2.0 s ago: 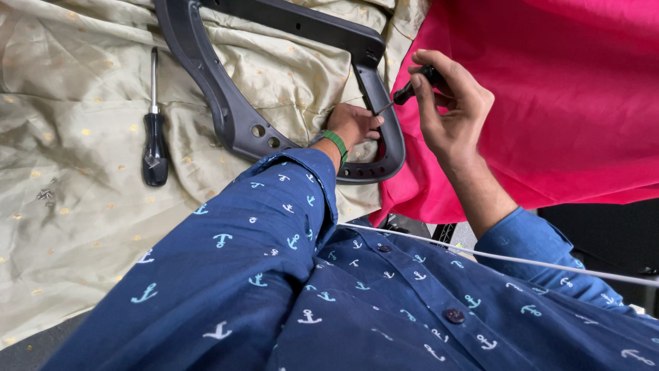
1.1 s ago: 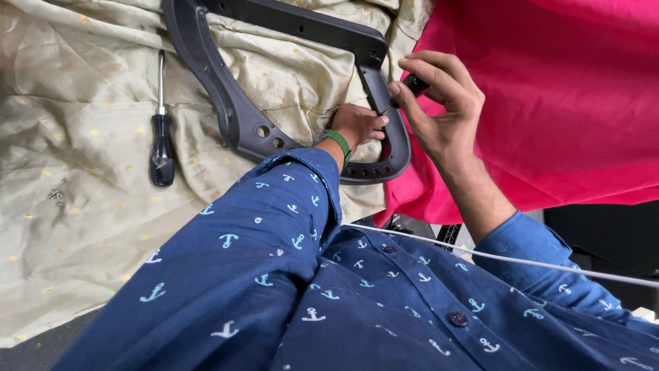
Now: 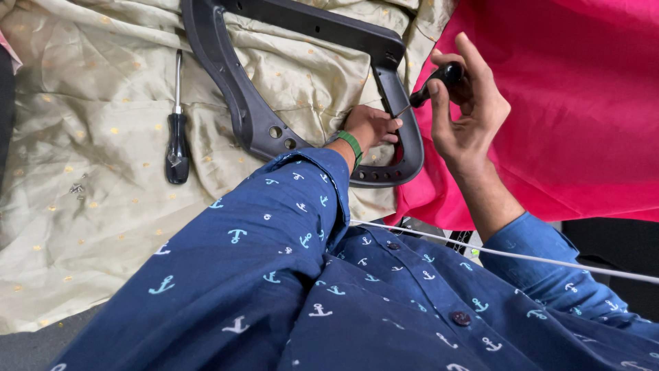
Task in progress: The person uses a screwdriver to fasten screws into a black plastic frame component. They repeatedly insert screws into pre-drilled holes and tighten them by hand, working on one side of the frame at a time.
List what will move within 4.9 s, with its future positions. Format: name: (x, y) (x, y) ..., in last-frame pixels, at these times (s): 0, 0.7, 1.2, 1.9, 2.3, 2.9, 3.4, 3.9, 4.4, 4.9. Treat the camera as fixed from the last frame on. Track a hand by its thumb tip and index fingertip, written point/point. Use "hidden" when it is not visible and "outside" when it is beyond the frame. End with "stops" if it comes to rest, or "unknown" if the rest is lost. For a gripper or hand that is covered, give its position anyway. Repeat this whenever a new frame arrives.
right hand: (437, 76)/(456, 40) (419, 76)/(438, 48) (420, 86)/(425, 55) (404, 82)/(419, 54) (425, 71)/(454, 36) (430, 74)/(436, 40) (412, 80)/(422, 50) (430, 81)/(434, 49) (417, 88)/(427, 66) (415, 91)/(417, 74)

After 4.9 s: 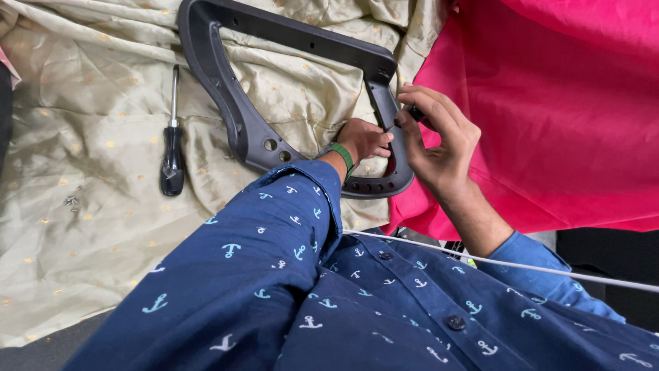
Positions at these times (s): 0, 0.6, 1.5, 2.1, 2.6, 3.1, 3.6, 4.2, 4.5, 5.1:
black-handled screwdriver with thin shaft: (406, 116) (410, 127) (413, 124) (410, 124) (417, 117) (415, 115) (421, 115) (418, 117) (421, 120) (418, 112)
right hand: (404, 109)/(405, 94) (403, 120)/(414, 106) (416, 114)/(422, 104) (410, 115)/(410, 105) (418, 104)/(432, 86) (421, 105)/(428, 79) (428, 96)/(442, 79) (422, 104)/(431, 92) (433, 105)/(439, 83) (425, 95)/(441, 104)

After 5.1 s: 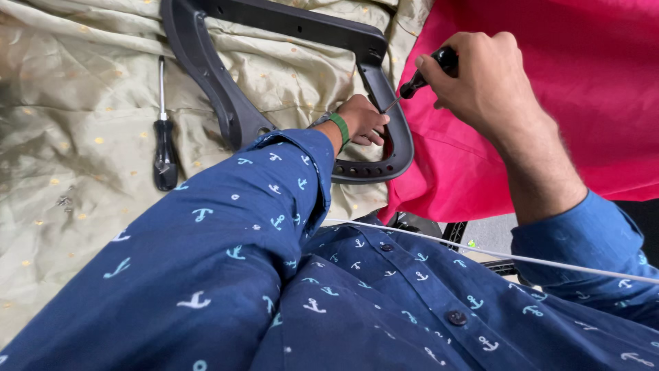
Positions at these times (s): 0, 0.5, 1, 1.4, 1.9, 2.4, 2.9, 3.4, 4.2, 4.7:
black-handled screwdriver with thin shaft: (417, 81) (418, 93) (419, 91) (413, 91) (410, 93) (409, 93) (413, 88) (417, 81) stops
left hand: (384, 119)/(382, 125) (379, 106)/(381, 117) (380, 97)/(379, 115) stops
right hand: (423, 62)/(440, 72) (415, 76)/(450, 80) (423, 79)/(454, 82) (411, 90)/(426, 81) (407, 96)/(431, 86) (408, 87)/(427, 77) (411, 95)/(410, 75) (410, 53)/(444, 44) (422, 61)/(436, 13) (414, 55)/(441, 56)

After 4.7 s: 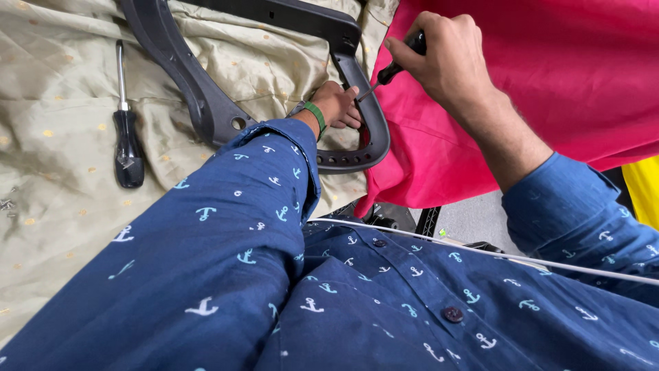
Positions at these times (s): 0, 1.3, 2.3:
black-handled screwdriver with thin shaft: (393, 68) (385, 72) (375, 85)
right hand: (390, 43)/(416, 45) (385, 79)/(375, 53) (370, 80)/(378, 68)

